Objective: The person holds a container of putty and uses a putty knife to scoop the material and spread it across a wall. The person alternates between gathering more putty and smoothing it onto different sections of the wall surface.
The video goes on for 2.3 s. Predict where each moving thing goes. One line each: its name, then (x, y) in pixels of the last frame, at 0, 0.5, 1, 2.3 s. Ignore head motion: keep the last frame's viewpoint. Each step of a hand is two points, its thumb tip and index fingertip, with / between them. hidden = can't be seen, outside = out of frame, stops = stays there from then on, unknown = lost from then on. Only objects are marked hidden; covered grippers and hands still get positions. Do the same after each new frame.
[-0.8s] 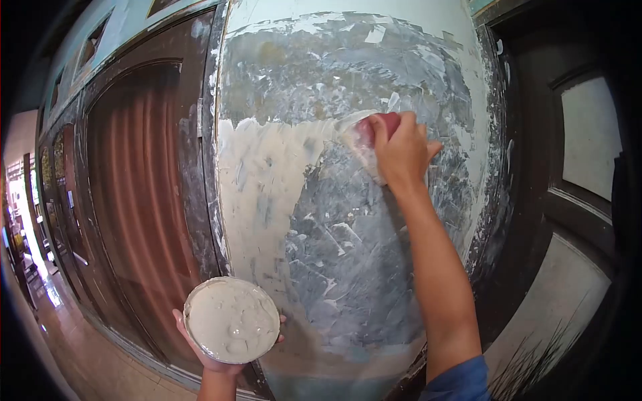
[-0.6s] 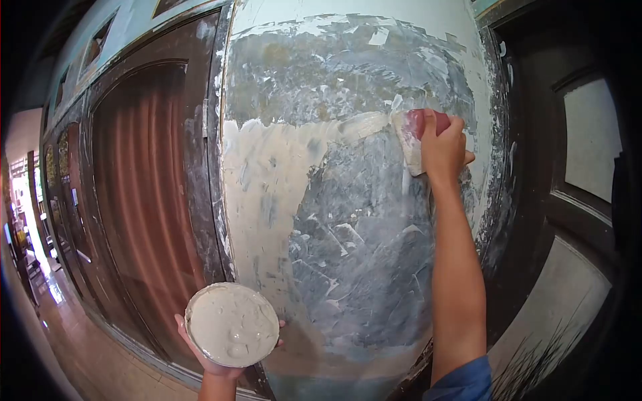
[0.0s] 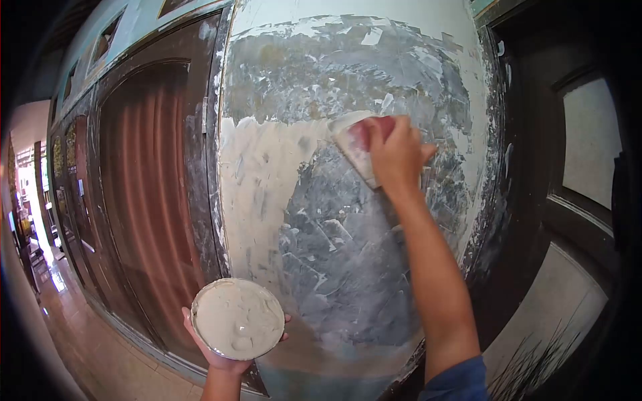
round putty container: (238, 319) (249, 326) (243, 333) (256, 337)
red-handled putty knife: (363, 139) (360, 136) (363, 145) (316, 298)
left hand: (179, 310)/(242, 283) (191, 319)/(246, 291) (186, 329)/(238, 298) (201, 311)/(271, 300)
right hand: (368, 122)/(394, 124) (365, 117)/(389, 119) (361, 130)/(389, 126) (326, 297)/(336, 290)

